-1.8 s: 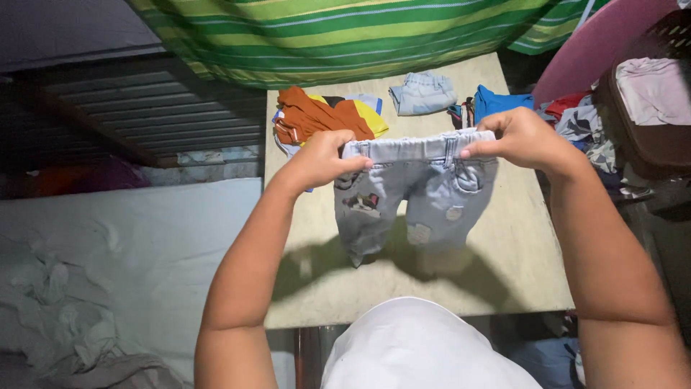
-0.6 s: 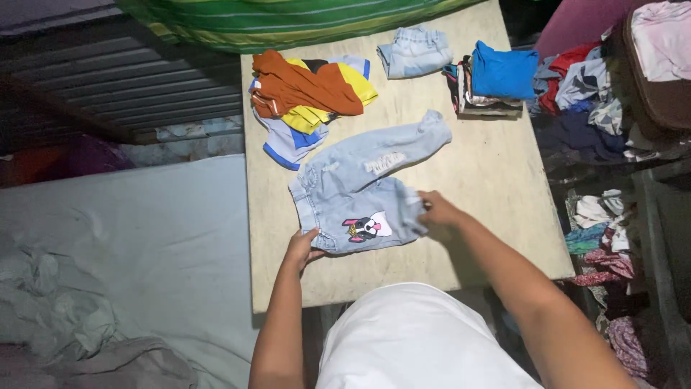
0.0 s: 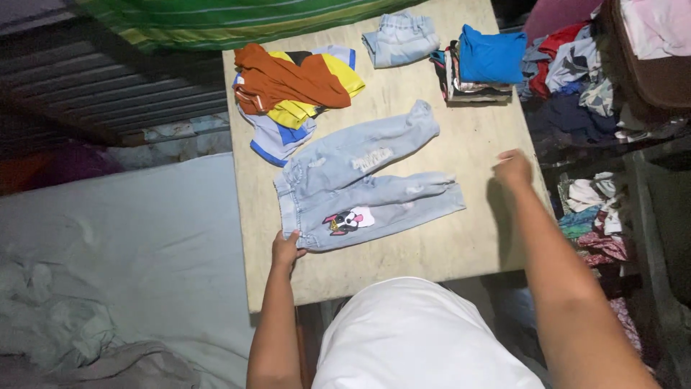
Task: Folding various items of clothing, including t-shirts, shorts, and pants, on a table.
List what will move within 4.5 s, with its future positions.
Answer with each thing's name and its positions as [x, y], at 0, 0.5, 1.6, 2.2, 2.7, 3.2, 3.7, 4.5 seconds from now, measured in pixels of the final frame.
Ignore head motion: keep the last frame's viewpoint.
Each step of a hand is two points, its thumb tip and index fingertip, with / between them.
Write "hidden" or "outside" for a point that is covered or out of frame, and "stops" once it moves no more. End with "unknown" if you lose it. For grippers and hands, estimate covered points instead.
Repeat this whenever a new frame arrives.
light blue jeans with dog patch: [362, 184] [364, 183] [360, 180] [364, 178] [360, 174] [364, 162] [365, 165] [376, 179]
left hand: [298, 230]/[295, 229] [302, 229]/[296, 230] [285, 170]/[267, 181] [272, 180]/[275, 188] [331, 170]/[324, 163] [374, 185]/[368, 171] [371, 185]/[366, 175] [368, 189]/[359, 174]
right hand: [493, 166]/[498, 159] [448, 173]/[458, 165] [423, 117]/[435, 111] [454, 112]/[451, 110] [431, 126]/[430, 117] [427, 122]/[425, 118] [427, 122]/[426, 117] [455, 162]/[453, 154]

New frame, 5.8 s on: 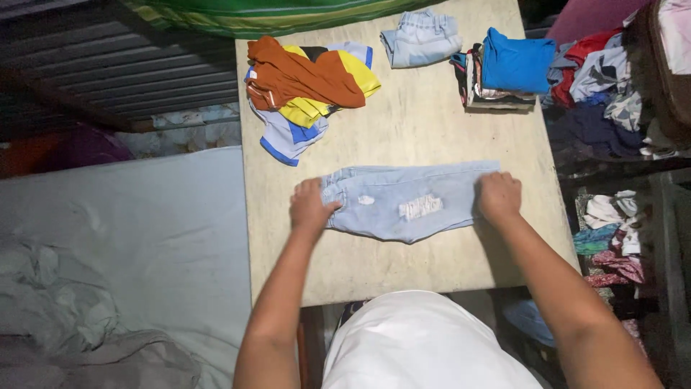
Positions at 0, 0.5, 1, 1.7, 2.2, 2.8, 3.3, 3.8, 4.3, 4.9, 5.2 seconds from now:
light blue jeans with dog patch: [405, 201] [399, 198] [407, 192] [401, 190] [402, 187] [403, 190] [400, 189] [365, 191] [356, 195] [371, 196] [371, 190]
left hand: [341, 207]/[326, 184] [331, 191]/[327, 184] [333, 189]/[313, 185] [369, 205]/[359, 182] [407, 219]/[400, 209] [412, 231]/[411, 222] [419, 243]/[416, 215] [416, 246]/[409, 231] [401, 232]/[397, 230] [354, 188]/[348, 168] [374, 225]/[371, 202]
right hand: [482, 190]/[481, 184] [474, 181]/[480, 175] [488, 161]/[495, 157] [392, 195]/[397, 173] [488, 176]/[502, 174] [490, 189]/[503, 189] [479, 179]/[476, 176] [374, 192]/[370, 160] [380, 190]/[376, 179] [403, 198]/[405, 182] [397, 192]/[399, 167]

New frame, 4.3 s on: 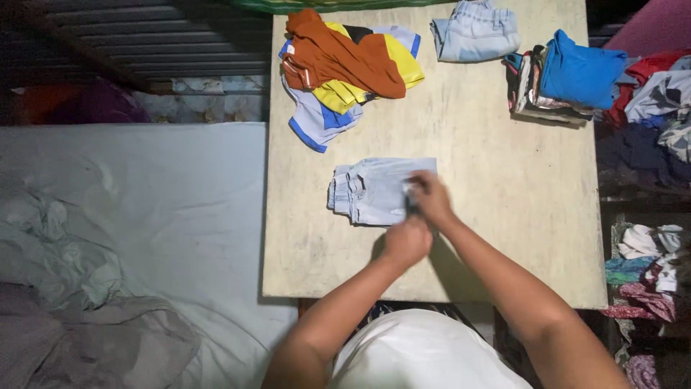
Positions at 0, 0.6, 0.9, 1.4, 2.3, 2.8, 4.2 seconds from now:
light blue jeans with dog patch: [383, 191] [397, 194] [399, 188] [377, 189] [375, 189] [381, 190] [501, 14]
left hand: [425, 237]/[421, 234] [381, 183]/[377, 161] [397, 224]/[397, 200] [379, 235]/[381, 235] [379, 183]/[372, 159] [366, 166]/[374, 174] [477, 19]/[454, 2]
right hand: [409, 189]/[406, 177] [432, 201]/[435, 183] [428, 195]/[432, 168] [357, 197]/[362, 168] [374, 200]/[386, 165] [385, 195]/[393, 175] [529, 6]/outside

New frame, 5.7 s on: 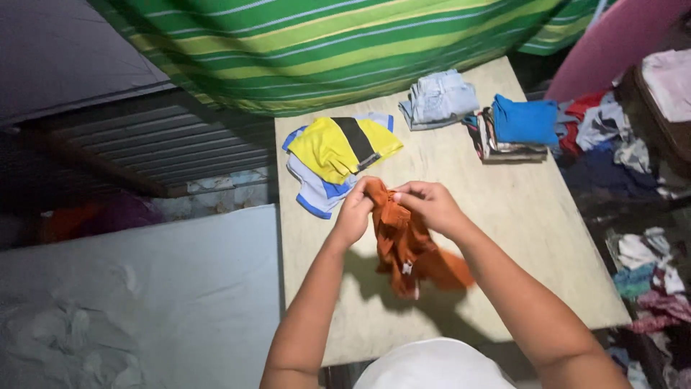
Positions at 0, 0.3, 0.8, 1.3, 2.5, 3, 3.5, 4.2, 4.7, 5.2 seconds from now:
rust orange polo shirt: [408, 240] [418, 262] [426, 244] [433, 249] [442, 250] [431, 235] [434, 255] [421, 257] [422, 243] [423, 252]
left hand: [372, 198]/[381, 186] [378, 207]/[382, 207] [430, 229]/[422, 226] [436, 229]/[436, 229] [406, 229]/[411, 223] [426, 247]/[427, 231] [413, 234]/[429, 228] [421, 235]/[442, 223] [416, 231]/[423, 221] [414, 226]/[433, 225]
right hand: [398, 197]/[393, 197] [427, 211]/[422, 215] [440, 217]/[436, 221] [448, 228]/[442, 232] [526, 203]/[512, 207] [478, 206]/[465, 206] [463, 228]/[439, 229] [466, 213]/[466, 206] [470, 214]/[463, 216] [472, 218]/[478, 216]

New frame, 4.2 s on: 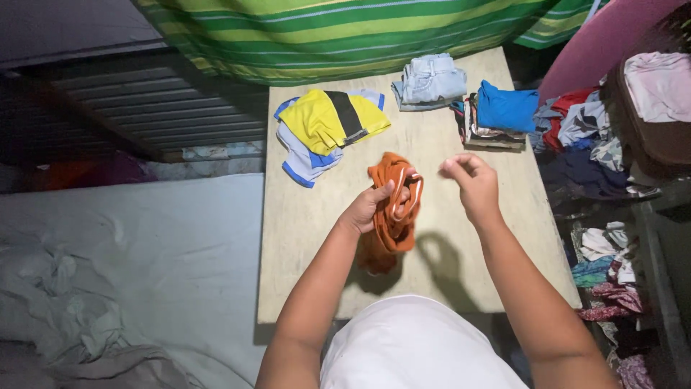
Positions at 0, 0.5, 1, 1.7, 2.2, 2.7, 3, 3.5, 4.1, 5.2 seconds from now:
rust orange polo shirt: [393, 211] [397, 201] [397, 209] [413, 191] [448, 180] [366, 193] [395, 197] [411, 196] [381, 204] [407, 191]
left hand: [391, 180]/[413, 174] [390, 183]/[398, 178] [388, 178]/[407, 180] [361, 194]/[362, 188] [345, 190]/[362, 181] [383, 190]/[391, 188] [386, 203]/[388, 186] [376, 184]/[374, 206] [374, 175]/[395, 179] [367, 192]/[372, 179]
right hand: [439, 171]/[440, 166] [441, 170]/[435, 173] [443, 174]/[448, 173] [479, 148]/[467, 153] [571, 126]/[551, 133] [424, 193]/[409, 198] [431, 168]/[420, 173] [447, 158]/[432, 165] [423, 183]/[420, 182] [479, 146]/[472, 150]

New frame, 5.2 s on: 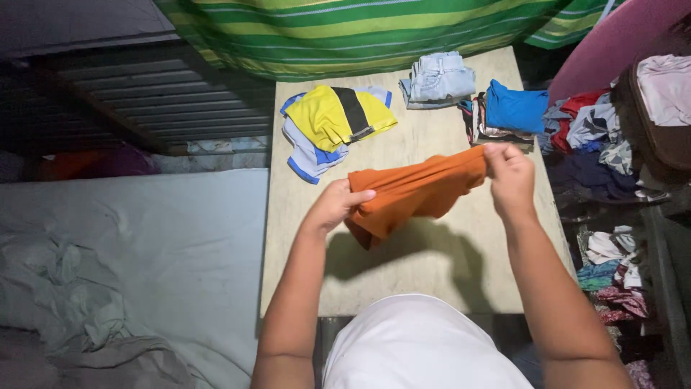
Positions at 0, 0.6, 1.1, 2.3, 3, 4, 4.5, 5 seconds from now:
rust orange polo shirt: [412, 191] [419, 183] [401, 205] [425, 170] [440, 189] [388, 206] [387, 221] [380, 223]
left hand: [372, 192]/[377, 179] [352, 183]/[337, 160] [399, 189]/[394, 163] [346, 180]/[331, 170] [334, 212]/[328, 199] [349, 242]/[337, 236] [324, 250]/[314, 251] [315, 214]/[314, 215]
right hand: [487, 147]/[480, 151] [489, 142]/[494, 133] [410, 193]/[406, 174] [521, 134]/[519, 128] [541, 147]/[534, 145] [437, 230]/[452, 234] [454, 246]/[457, 252] [430, 190]/[435, 197]

